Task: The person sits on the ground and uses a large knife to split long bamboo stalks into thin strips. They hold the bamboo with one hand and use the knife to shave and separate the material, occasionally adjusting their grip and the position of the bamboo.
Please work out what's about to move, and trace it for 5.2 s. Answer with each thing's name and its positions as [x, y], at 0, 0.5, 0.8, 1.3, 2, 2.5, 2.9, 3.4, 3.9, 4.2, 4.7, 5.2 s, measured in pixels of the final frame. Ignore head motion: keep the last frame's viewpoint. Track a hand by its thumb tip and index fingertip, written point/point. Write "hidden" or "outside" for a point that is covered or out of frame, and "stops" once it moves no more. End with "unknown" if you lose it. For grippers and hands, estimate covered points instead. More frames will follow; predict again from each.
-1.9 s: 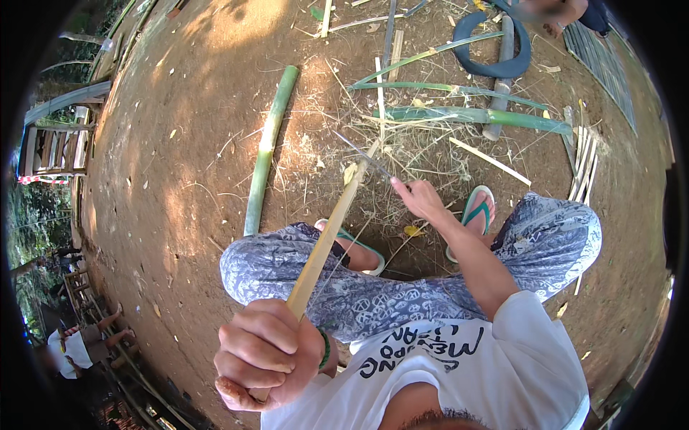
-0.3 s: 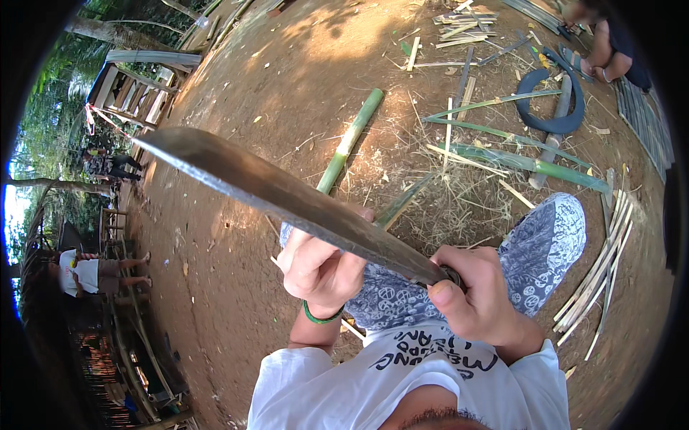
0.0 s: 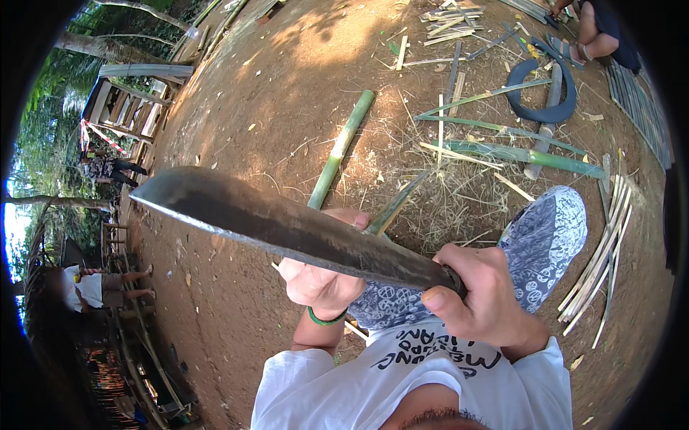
machete with wooden handle: [323, 239] [329, 235] [346, 230] [383, 200] [363, 201] [385, 190] [407, 184] [393, 195] [425, 176] [424, 177] [406, 188] [441, 175]
flat bamboo strip with one green side: [384, 217] [389, 215] [403, 215] [403, 208] [377, 211] [381, 209] [374, 203] [370, 202] [367, 193] [369, 191] [360, 188] [359, 172]
left hand: [375, 240]/[360, 239] [373, 241]/[364, 241] [384, 238]/[373, 234] [365, 237]/[352, 225] [345, 260]/[328, 247] [343, 265]/[326, 247] [325, 254]/[308, 241] [319, 258]/[302, 244] [304, 248]/[294, 231] [303, 250]/[283, 231] [285, 251]/[268, 229] [269, 224]/[257, 203]
right hand: [412, 301]/[435, 276] [421, 298]/[440, 274] [434, 298]/[450, 279] [430, 249]/[434, 261] [404, 251]/[415, 265] [419, 230]/[422, 244] [423, 214]/[428, 233] [422, 217]/[430, 237] [432, 201]/[437, 222] [432, 200]/[441, 224] [425, 197]/[432, 215] [446, 187]/[454, 211]

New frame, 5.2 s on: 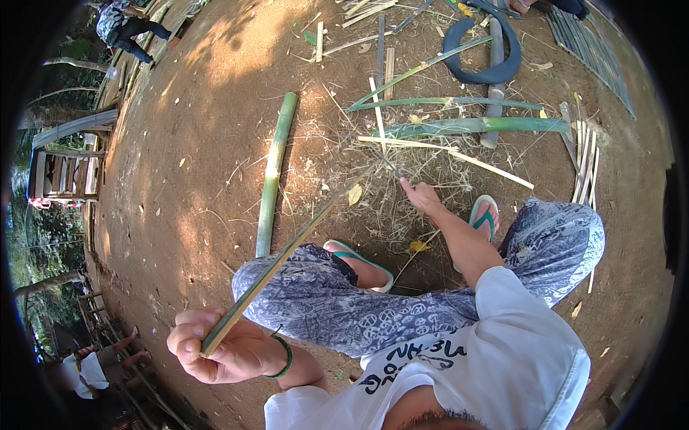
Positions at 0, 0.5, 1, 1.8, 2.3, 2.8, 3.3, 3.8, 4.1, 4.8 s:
machete with wooden handle: [391, 167] [353, 169] [374, 162] [359, 160] [243, 215] [255, 258] [245, 278] [334, 201] [352, 190] [347, 183]
flat bamboo strip with one green side: [293, 245] [273, 213] [262, 206] [245, 223] [314, 257] [339, 272] [319, 277] [305, 265] [308, 247] [295, 235]
left hand: [212, 354]/[187, 338] [146, 292]/[140, 287] [137, 270]/[135, 267] [155, 283]/[127, 250] [277, 271]/[226, 267] [292, 297]/[250, 299] [262, 320]/[222, 314] [238, 324]/[198, 319] [218, 323]/[180, 314] [187, 317]/[158, 308]
right hand: [400, 180]/[414, 201] [375, 181]/[386, 202] [385, 175]/[396, 194] [373, 176]/[379, 217] [375, 345]/[383, 338] [383, 341]/[385, 321] [362, 337]/[369, 315] [369, 262]/[375, 274] [371, 236]/[376, 262] [368, 212]/[382, 239]

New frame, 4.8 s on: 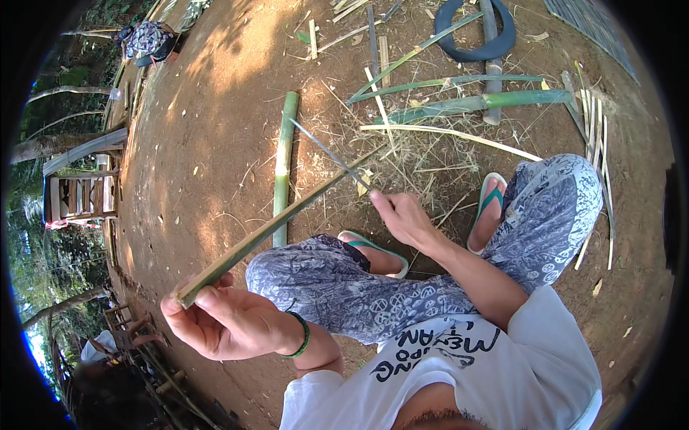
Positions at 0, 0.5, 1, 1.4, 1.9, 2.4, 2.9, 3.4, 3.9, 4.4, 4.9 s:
machete with wooden handle: [348, 170] [346, 168] [383, 147] [389, 154] [400, 152] [385, 166] [384, 177] [384, 174] [372, 177] [362, 184] [341, 188]
flat bamboo strip with one green side: [285, 216] [282, 207] [276, 188] [273, 192] [266, 181] [267, 205] [266, 214] [264, 209] [259, 207] [256, 215] [253, 220]
left hand: [188, 296]/[163, 288] [182, 293]/[158, 285] [162, 261]/[141, 251] [162, 263]/[141, 253] [149, 247]/[134, 234] [138, 279]/[163, 272] [141, 280]/[171, 282] [138, 280]/[170, 276] [138, 275]/[168, 275] [144, 284]/[178, 279] [145, 280]/[180, 273]
right hand: [369, 196]/[388, 223] [374, 187]/[385, 211] [391, 165]/[405, 188] [394, 161]/[413, 183] [407, 161]/[418, 182] [395, 161]/[393, 186] [389, 174]/[386, 197] [386, 171]/[388, 194] [373, 180]/[378, 208] [367, 187]/[367, 220] [357, 191]/[361, 230]

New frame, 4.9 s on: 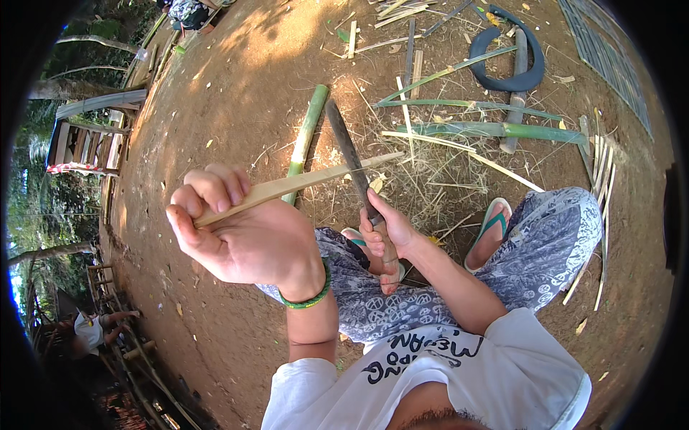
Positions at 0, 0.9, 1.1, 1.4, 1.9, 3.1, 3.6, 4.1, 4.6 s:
machete with wooden handle: [361, 183] [386, 184] [360, 186] [376, 190] [373, 188] [389, 192] [395, 200] [386, 203] [375, 200]
flat bamboo strip with one green side: [296, 182] [313, 182] [311, 183] [318, 186] [329, 184] [335, 189] [344, 187] [344, 189] [343, 198]
left hand: [166, 218]/[206, 219] [178, 209]/[217, 200] [181, 212]/[216, 203] [186, 211]/[223, 204] [196, 212]/[235, 205] [195, 217]/[239, 209] [204, 220]/[249, 214] [207, 222]/[249, 211] [221, 221]/[258, 210]
right hand: [375, 188]/[372, 226] [391, 184]/[381, 217] [379, 194]/[375, 238] [388, 192]/[380, 233] [389, 199]/[382, 246] [397, 193]/[387, 232] [402, 206]/[395, 249] [396, 208]/[388, 255] [394, 218]/[385, 274]

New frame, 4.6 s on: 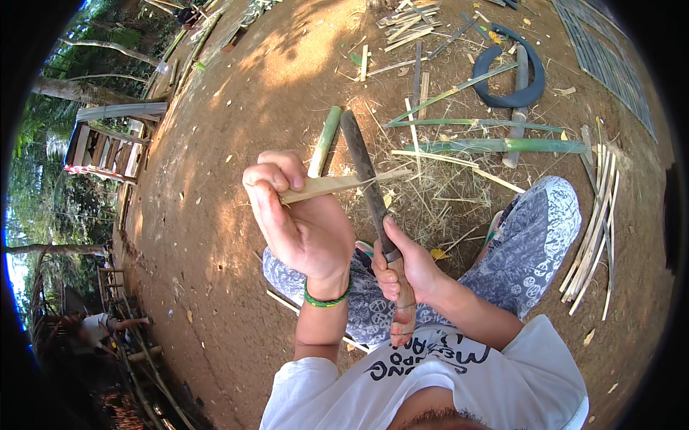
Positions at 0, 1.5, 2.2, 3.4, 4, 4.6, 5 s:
machete with wooden handle: [374, 202] [357, 192] [347, 148] [426, 179] [405, 142] [389, 117] [397, 113]
flat bamboo strip with one green side: [336, 184] [372, 176] hidden [276, 180] [255, 138] [274, 143] [254, 140]
left hand: [255, 195]/[279, 190] [304, 155]/[286, 119] [336, 68]/[322, 66] [136, 209]/[169, 179] [179, 130]/[206, 97] [233, 98]/[236, 84] [181, 118]/[210, 76]
right hand: [390, 218]/[382, 265] [380, 219]/[370, 297] [377, 101]/[331, 230] [419, 195]/[419, 191] [405, 185]/[401, 167] [405, 188]/[390, 169] [428, 180]/[396, 170]

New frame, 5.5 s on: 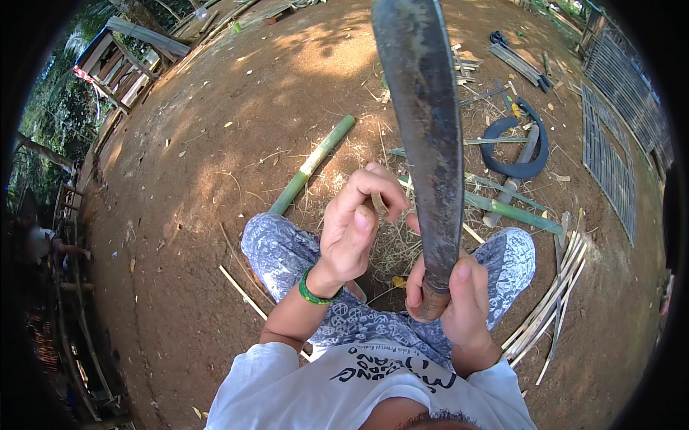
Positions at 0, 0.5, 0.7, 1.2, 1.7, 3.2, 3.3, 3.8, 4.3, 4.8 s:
machete with wooden handle: [433, 161] [445, 157] [421, 172] [390, 178] [359, 201] [398, 191] [398, 190] [393, 192] [398, 197] [404, 198]
flat bamboo strip with one green side: [378, 201] [388, 196] [396, 223] [395, 234] [407, 230] [408, 239] stops
left hand: [368, 213]/[391, 199] [388, 207]/[398, 194] [398, 231]/[403, 228] [401, 248]/[398, 228] [422, 237]/[413, 226] [409, 252]/[405, 232] [408, 251]/[406, 232] [412, 249]/[405, 232] [418, 253]/[410, 234] [421, 261]/[412, 238]
right hand: [460, 258]/[407, 229] [473, 258]/[421, 217] [456, 255]/[417, 222] [441, 265]/[409, 230] [424, 279]/[432, 222] [450, 268]/[425, 236] [451, 268]/[423, 235] [448, 268]/[421, 237] [449, 274]/[426, 241] [451, 273]/[424, 244]

